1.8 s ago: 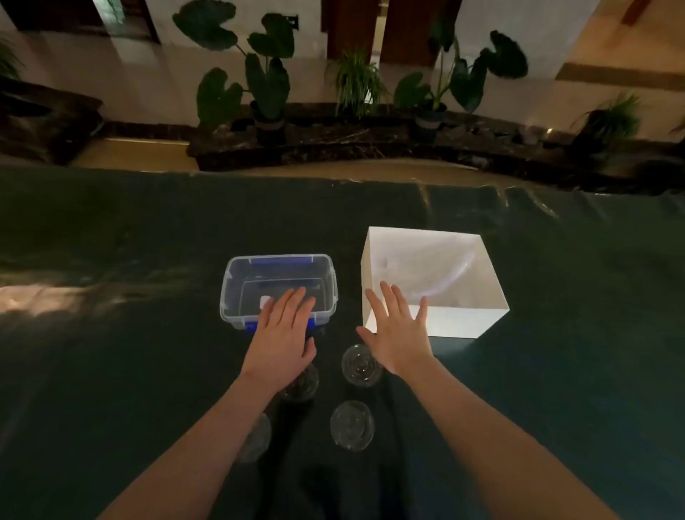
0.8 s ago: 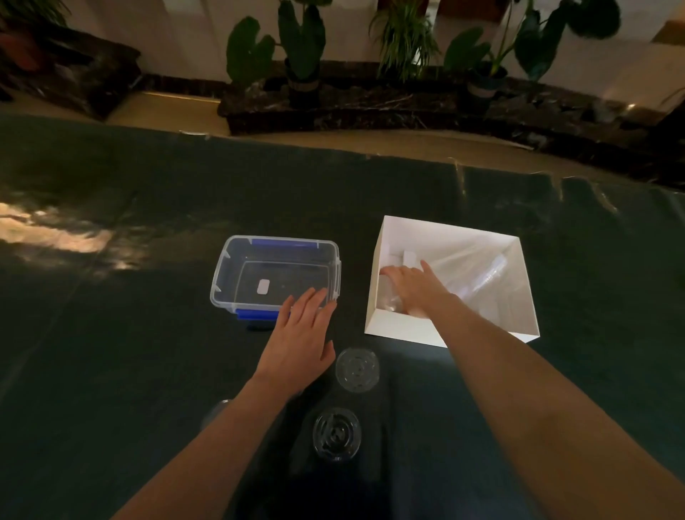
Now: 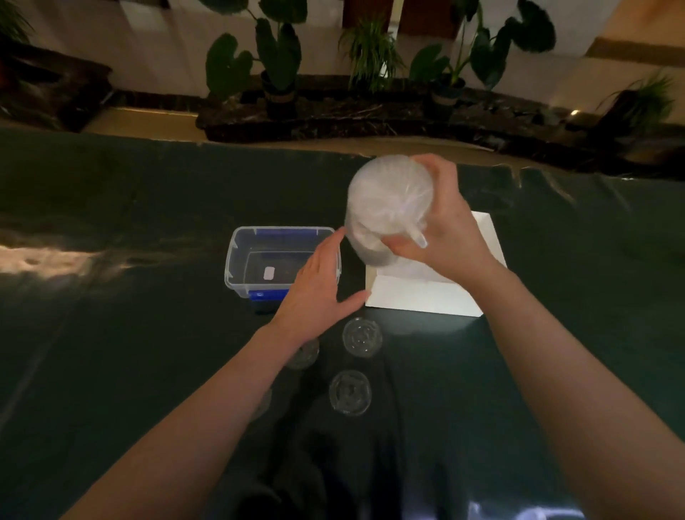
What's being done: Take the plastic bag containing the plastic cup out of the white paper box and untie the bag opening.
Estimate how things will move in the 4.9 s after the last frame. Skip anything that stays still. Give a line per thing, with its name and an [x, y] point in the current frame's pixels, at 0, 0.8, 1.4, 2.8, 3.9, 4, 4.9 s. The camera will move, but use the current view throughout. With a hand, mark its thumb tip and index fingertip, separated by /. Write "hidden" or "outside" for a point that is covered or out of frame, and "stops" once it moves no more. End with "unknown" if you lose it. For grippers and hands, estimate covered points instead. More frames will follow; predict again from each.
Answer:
long clear plastic bag: [385, 209] [323, 481] [309, 502] [306, 499] [302, 480] [302, 488] [299, 485]
left hand: [370, 292]/[348, 228] [352, 486]/[311, 404] [318, 428]/[322, 413] [317, 400]/[325, 375] [251, 353]/[259, 357] [248, 351]/[259, 365] [291, 377]/[297, 386]
right hand: [378, 239]/[415, 162] [306, 491]/[333, 407] [323, 442]/[323, 426] [322, 411]/[322, 416] [324, 407]/[331, 405] [322, 406]/[331, 404] [317, 403]/[322, 405]

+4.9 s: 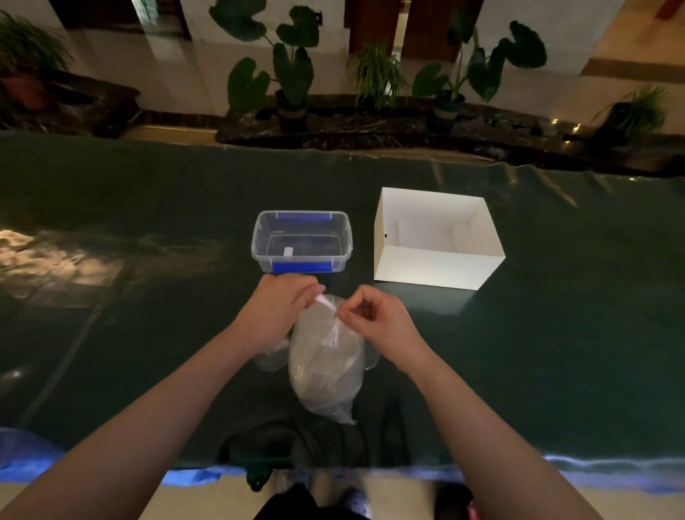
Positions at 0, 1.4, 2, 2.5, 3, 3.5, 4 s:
long clear plastic bag: [326, 359] [322, 340] [339, 339] [325, 340] [337, 342] stops
left hand: [318, 292]/[322, 301] [331, 260]/[330, 264] [350, 284]/[355, 278] [324, 240]/[335, 236] [351, 295]/[349, 275] [335, 259]/[344, 255] [354, 294]/[357, 269]
right hand: [338, 315]/[342, 314] [380, 262]/[379, 251] [413, 236]/[400, 247] [381, 268]/[372, 285] [389, 258]/[375, 254] [366, 268]/[370, 273] [395, 268]/[394, 261]

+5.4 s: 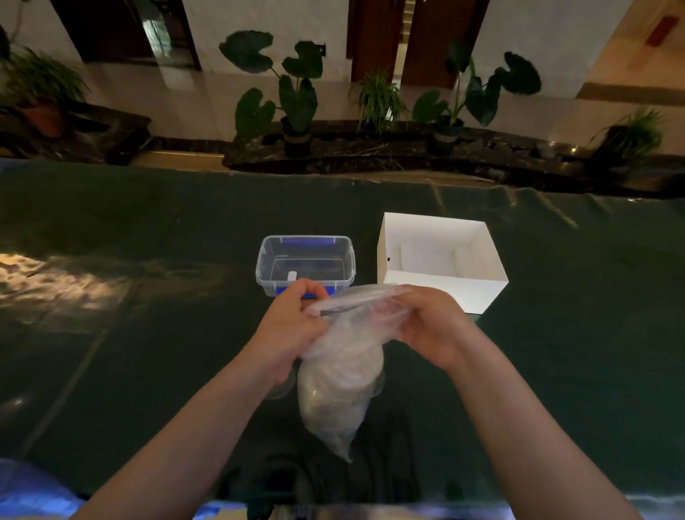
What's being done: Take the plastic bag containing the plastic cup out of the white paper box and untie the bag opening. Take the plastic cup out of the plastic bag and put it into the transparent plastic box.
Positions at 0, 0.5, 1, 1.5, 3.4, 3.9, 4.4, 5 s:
long clear plastic bag: [340, 370] [330, 360] [252, 341] [231, 365] [276, 397] [280, 397] [273, 397] [278, 395]
left hand: [329, 324]/[331, 301] [290, 298]/[301, 294] [252, 265]/[256, 266] [284, 326]/[289, 324] [306, 429]/[298, 378] [305, 425]/[296, 376] [303, 419]/[297, 380] [303, 404]/[296, 385]
right hand: [382, 298]/[374, 295] [354, 322]/[335, 309] [248, 315]/[261, 272] [278, 373]/[296, 330] [312, 401]/[340, 375] unknown

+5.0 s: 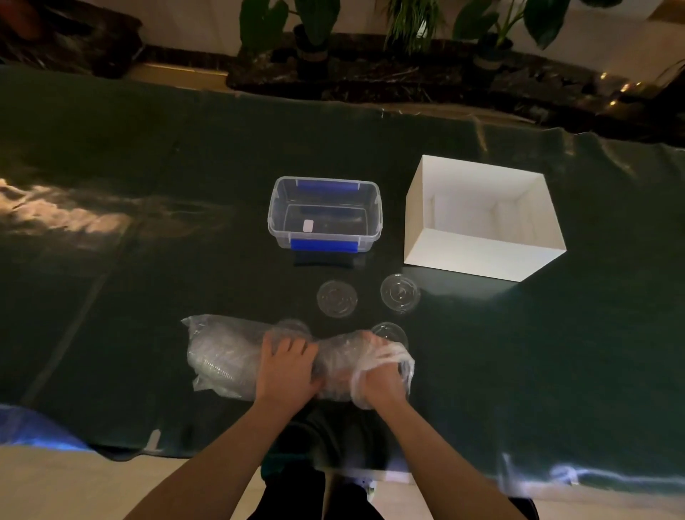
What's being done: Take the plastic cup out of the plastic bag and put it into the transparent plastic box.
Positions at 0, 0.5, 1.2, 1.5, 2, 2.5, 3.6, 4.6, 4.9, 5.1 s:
long clear plastic bag: [294, 361] [291, 363] [304, 366] [328, 367] stops
stack of clear plastic cup lids: [334, 367] [347, 369] [374, 378] [441, 406] [478, 350] [456, 294] [385, 246] [337, 232] [342, 229] [351, 237]
left hand: [321, 372]/[313, 349] [322, 373]/[319, 356] [324, 370]/[317, 354] [320, 371]/[318, 353] [386, 348]/[379, 325] [474, 289]/[429, 266] [377, 269]/[366, 228] [306, 225]/[336, 214] [318, 214]/[341, 211] [326, 211]/[344, 208]
right hand: [370, 394]/[382, 368] [351, 404]/[354, 384] [379, 405]/[390, 374] [447, 427]/[448, 376] [469, 363]/[489, 314] [428, 315]/[507, 251] [383, 251]/[426, 205] [355, 217]/[344, 205] [355, 216]/[348, 206] [362, 227]/[347, 217]

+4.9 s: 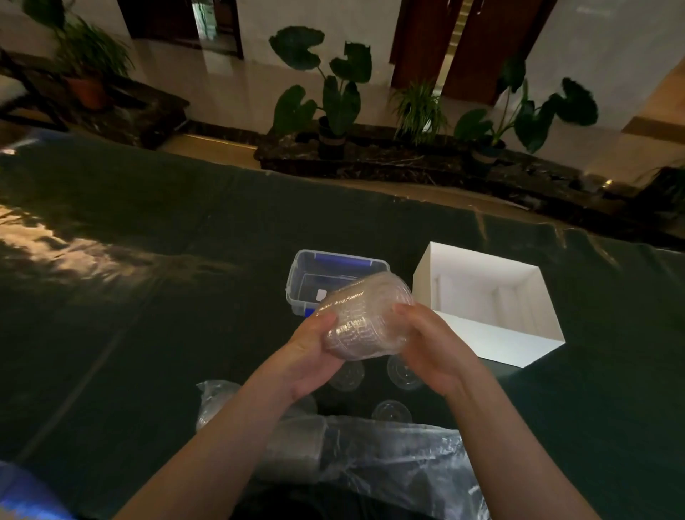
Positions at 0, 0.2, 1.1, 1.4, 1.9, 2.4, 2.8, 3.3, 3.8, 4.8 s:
stack of clear plastic cup lids: [366, 316] [373, 324] [322, 283] [319, 260] [309, 274] [312, 273] [313, 271] [318, 272] [315, 271] [317, 276]
left hand: [349, 305]/[363, 296] [355, 301]/[365, 294] [324, 304]/[320, 257] [300, 279]/[281, 245] [310, 287]/[296, 267] [312, 290]/[298, 257] [312, 290]/[301, 258] [306, 284]/[299, 260] [316, 291]/[305, 254] [289, 292]/[285, 274]
right hand: [381, 310]/[370, 294] [386, 319]/[370, 304] [320, 301]/[323, 248] [313, 278]/[322, 241] [306, 293]/[313, 250] [301, 294]/[317, 250] [305, 296]/[322, 247] [312, 289]/[337, 257] [302, 288]/[327, 255] [350, 289]/[355, 272]

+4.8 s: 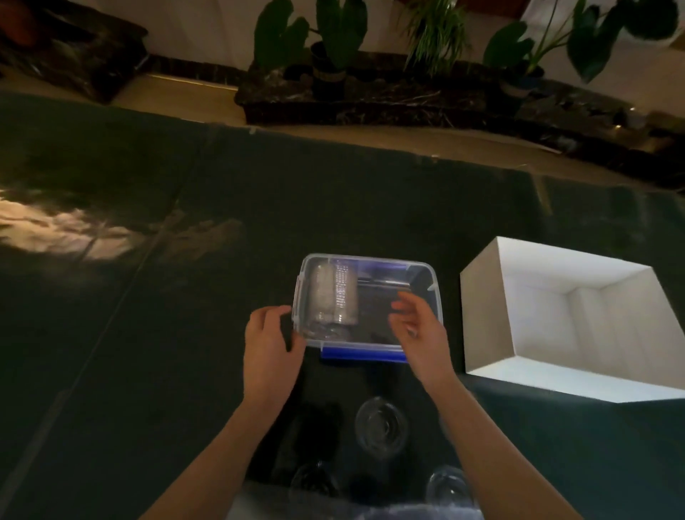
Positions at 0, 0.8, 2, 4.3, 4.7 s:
long clear plastic bag: [348, 508] outside outside outside outside
left hand: [298, 333]/[290, 305] outside outside outside/[278, 502] outside/[278, 506]
right hand: [387, 320]/[394, 296] outside outside unknown

